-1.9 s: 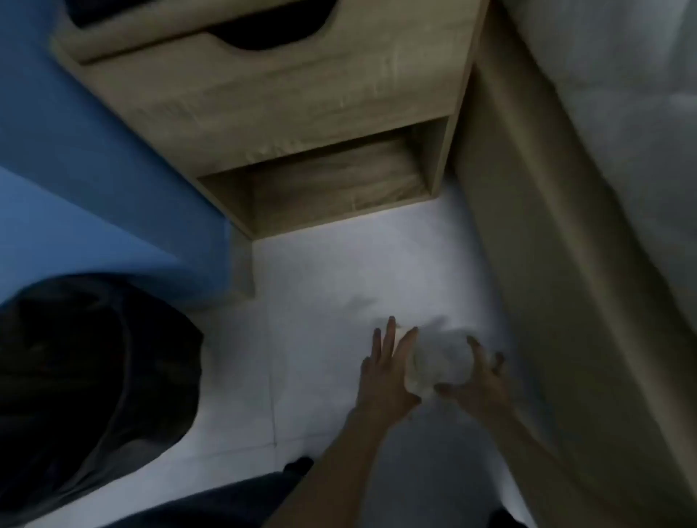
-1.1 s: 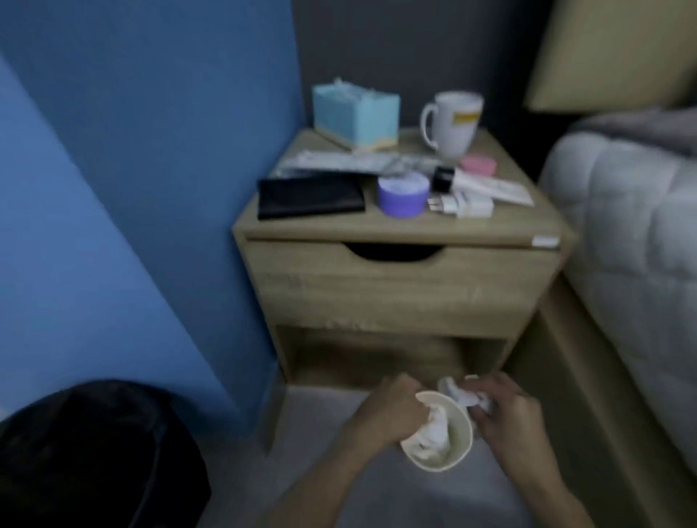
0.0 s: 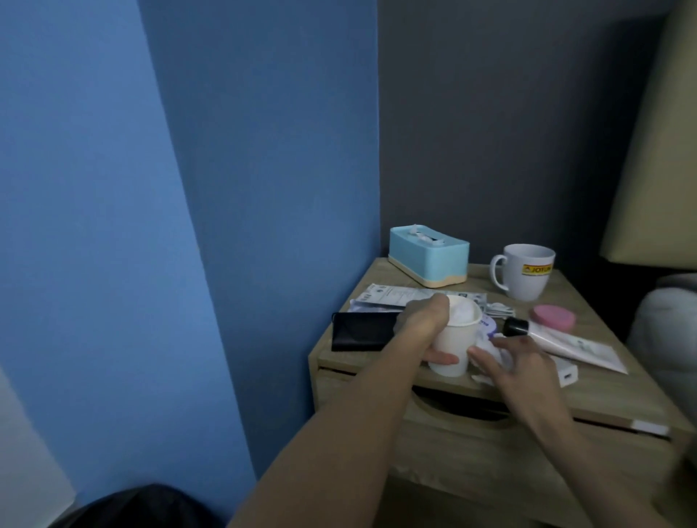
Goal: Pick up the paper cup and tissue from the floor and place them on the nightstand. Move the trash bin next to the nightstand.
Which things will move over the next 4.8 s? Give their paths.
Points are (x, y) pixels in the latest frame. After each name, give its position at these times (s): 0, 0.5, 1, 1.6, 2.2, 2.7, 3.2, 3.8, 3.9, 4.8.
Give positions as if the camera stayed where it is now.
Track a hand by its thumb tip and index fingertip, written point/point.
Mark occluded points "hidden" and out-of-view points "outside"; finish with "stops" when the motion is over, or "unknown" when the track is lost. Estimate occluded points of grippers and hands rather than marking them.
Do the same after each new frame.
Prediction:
white paper cup: (455, 337) (454, 338) (452, 323) stops
crumpled white tissue: (492, 353) (489, 345) (484, 367) (496, 348) (496, 334) (501, 337) stops
left hand: (455, 315)/(438, 318) (444, 271)/(424, 272) (454, 348)/(455, 311) (450, 355)/(463, 300) (448, 361)/(463, 295) (427, 364)/(444, 290) (404, 434)/(414, 365) outside unknown
right hand: (470, 349)/(490, 340) (478, 352)/(488, 332) (475, 380)/(480, 358) (477, 378)/(483, 381) (490, 370)/(485, 355) (465, 402)/(483, 360) (455, 414)/(488, 363) outside unknown

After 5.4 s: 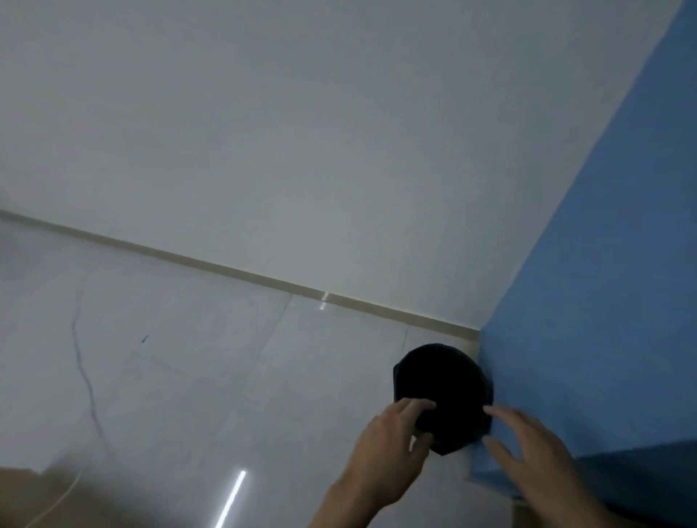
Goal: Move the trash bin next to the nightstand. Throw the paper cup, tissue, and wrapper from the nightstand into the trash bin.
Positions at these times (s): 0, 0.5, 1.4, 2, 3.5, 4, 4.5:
black-lined trash bin: (442, 394) (442, 394) (425, 502) outside outside stops
left hand: (429, 423)/(435, 391) (413, 441)/(417, 419) outside outside outside outside outside
right hand: (473, 435)/(476, 413) (438, 450)/(440, 426) outside outside outside outside outside

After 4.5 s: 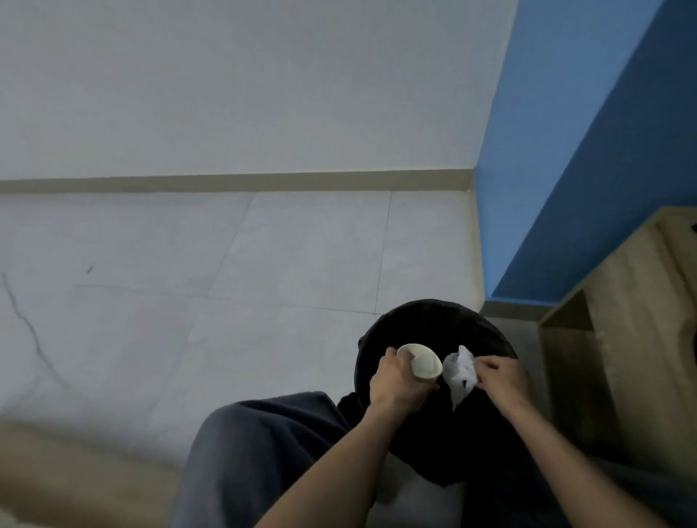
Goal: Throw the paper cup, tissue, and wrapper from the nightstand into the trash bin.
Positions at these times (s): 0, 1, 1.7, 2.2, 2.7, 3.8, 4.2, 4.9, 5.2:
white paper cup: (419, 365) (433, 399) (433, 399) (433, 399) (433, 399) hidden hidden hidden hidden
crumpled white tissue: (460, 373) hidden hidden hidden (493, 452) hidden hidden hidden hidden
black-lined trash bin: (436, 392) (436, 392) (436, 392) (436, 392) (436, 392) (438, 390) (441, 389) (431, 287) (428, 273)
printed flat wrapper: outside outside outside outside (495, 253) (437, 297) stops
left hand: (440, 382)/(411, 355) (648, 299)/(607, 283) outside (690, 260)/(654, 273) (470, 237)/(483, 229) (363, 358)/(376, 367) (374, 360)/(382, 375) (374, 273)/(381, 274) (375, 269)/(379, 269)
right hand: (476, 364)/(468, 367) outside outside outside (538, 299)/(558, 256) (483, 399)/(490, 385) (490, 413)/(511, 416) (473, 301)/(479, 295) (471, 290)/(482, 284)

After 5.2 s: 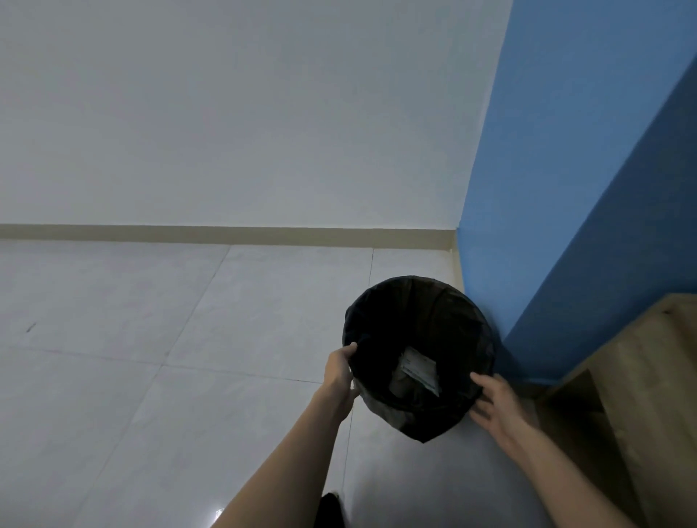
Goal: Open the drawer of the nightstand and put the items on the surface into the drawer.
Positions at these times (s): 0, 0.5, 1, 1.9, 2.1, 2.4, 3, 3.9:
black-lined trash bin: (418, 355) (426, 367) stops
wooden nightstand drawer: (648, 408) (648, 408) (648, 408) outside (696, 523) outside outside outside
left hand: (358, 351)/(361, 348) (478, 388)/(485, 382) outside outside outside outside/(653, 493) (542, 520)/(522, 478) outside
right hand: (468, 376)/(479, 366) outside/(696, 437) outside outside outside outside outside outside

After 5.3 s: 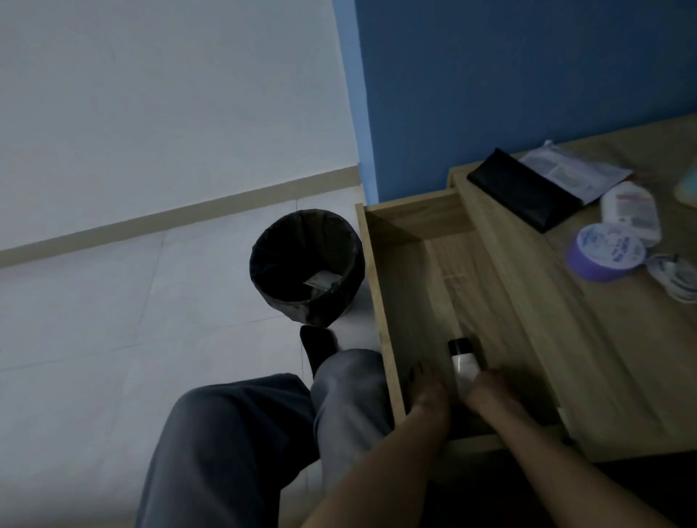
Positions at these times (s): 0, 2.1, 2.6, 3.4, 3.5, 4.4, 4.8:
white tube with black cap: (465, 368) (481, 373) stops
round purple jar: (606, 251) (435, 319) (430, 319) hidden hidden (431, 316) (431, 316)
round pink tin: hidden (463, 305) (464, 314) (466, 328) stops
black flat case: (524, 189) (524, 189) (524, 189) (519, 185) (521, 184) (459, 217) (418, 238)
white bottle with red cap: (631, 212) (631, 212) (631, 212) (625, 211) (620, 206) (589, 235) (461, 238)
left hand: (447, 392)/(431, 357) (437, 320)/(422, 288) (429, 313)/(417, 292) (554, 230)/(568, 182) (560, 232)/(568, 184) (492, 251)/(450, 218) (442, 258)/(404, 243)
right hand: (467, 368)/(484, 384) (461, 317)/(460, 297) unknown

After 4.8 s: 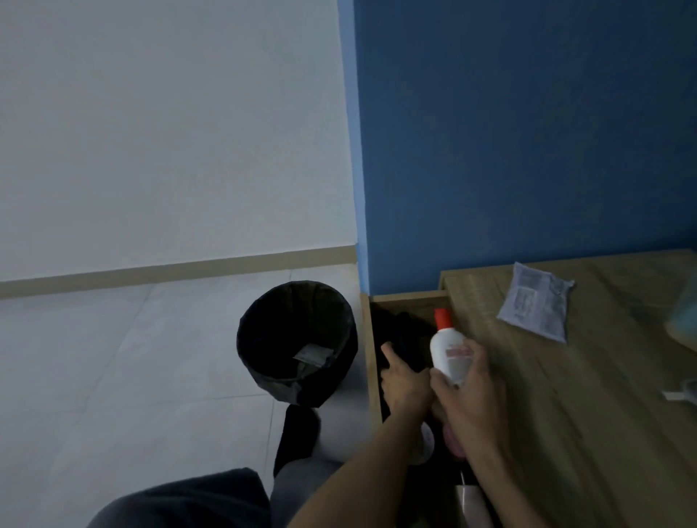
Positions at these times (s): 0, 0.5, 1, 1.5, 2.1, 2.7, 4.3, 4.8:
black flat case: (405, 343) (388, 356) (389, 359) (391, 369) stops
white bottle with red cap: (450, 351) (437, 363) (436, 368) stops
pale wet-wipes packet: (536, 302) (536, 302) (536, 302) (542, 301) (529, 319) (529, 362) (418, 455) (435, 445)
coiled white cable: (684, 393) (684, 393) (684, 393) (684, 393) (693, 395) (660, 417) (448, 512) (456, 524)
left hand: (429, 367)/(391, 344) (414, 378)/(378, 347) (419, 375)/(376, 351) (540, 336)/(548, 292) (561, 372)/(548, 332) (551, 418)/(524, 353) (402, 489)/(387, 458) (424, 450)/(411, 411)
right hand: (429, 369)/(463, 335) (429, 370)/(436, 360) (416, 369)/(434, 340) outside (682, 450)/(696, 407) (665, 451)/(670, 426) (456, 502)/(451, 495) (468, 485)/(458, 457)

